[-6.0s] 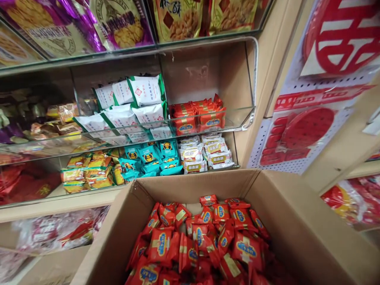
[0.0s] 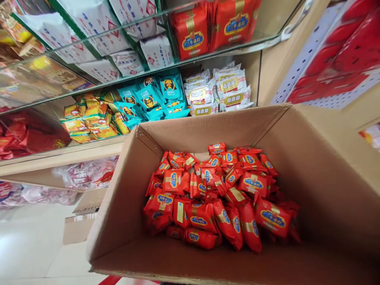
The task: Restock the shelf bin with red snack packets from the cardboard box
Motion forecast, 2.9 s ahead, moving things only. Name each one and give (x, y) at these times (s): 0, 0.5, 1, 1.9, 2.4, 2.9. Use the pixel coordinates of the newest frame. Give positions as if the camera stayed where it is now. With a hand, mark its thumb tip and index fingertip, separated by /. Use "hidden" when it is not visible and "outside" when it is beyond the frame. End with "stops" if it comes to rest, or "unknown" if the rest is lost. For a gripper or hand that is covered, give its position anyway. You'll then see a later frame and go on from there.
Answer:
red snack packet: hidden hidden hidden (218, 137) (222, 139) (218, 121)

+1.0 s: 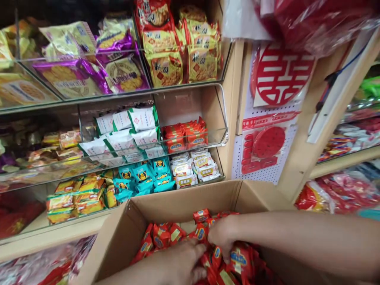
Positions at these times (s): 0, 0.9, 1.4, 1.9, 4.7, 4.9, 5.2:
red snack packet: hidden (201, 213) (204, 214) (198, 204) hidden hidden hidden
right hand: (232, 268)/(219, 250) (203, 221)/(208, 215) (204, 219)/(207, 215) (200, 210)/(196, 200) (231, 283)/(201, 272) outside/(195, 270) (217, 275)/(203, 259)

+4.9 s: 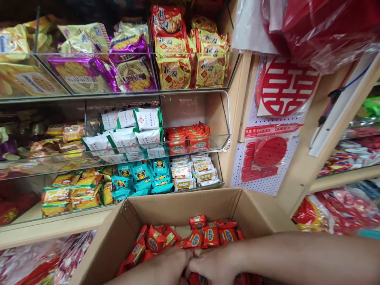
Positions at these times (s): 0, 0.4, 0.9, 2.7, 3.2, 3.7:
red snack packet: hidden (195, 266) (189, 222) (200, 128) hidden hidden
left hand: (185, 282)/(194, 277) outside/(187, 276) (187, 221)/(187, 218) unknown
right hand: outside/(187, 278) (209, 284)/(196, 266) (191, 212)/(192, 211) (198, 129)/(201, 128) unknown

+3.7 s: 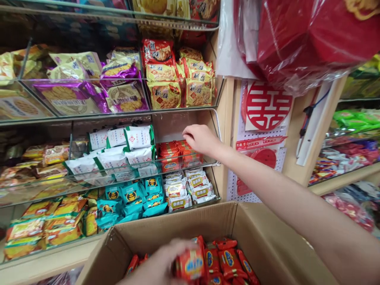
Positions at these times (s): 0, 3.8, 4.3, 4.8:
right hand: (187, 138)/(184, 140) (182, 260)/(185, 254) outside outside/(187, 269)

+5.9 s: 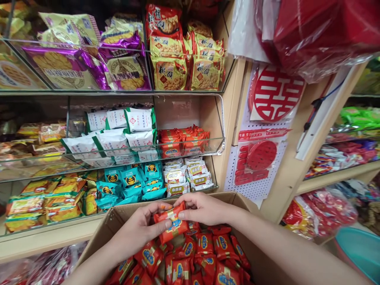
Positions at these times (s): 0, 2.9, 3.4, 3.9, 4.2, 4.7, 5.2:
red snack packet: (172, 222) (196, 133) (197, 135) (196, 137) (195, 138) (192, 139) (190, 135)
left hand: (172, 221)/(174, 210) (179, 252)/(181, 252) (176, 263)/(176, 267) (176, 278)/(180, 277) (179, 278)/(181, 275) outside/(182, 278) outside
right hand: (179, 218)/(174, 212) (199, 137)/(201, 135) (201, 139)/(198, 138) unknown

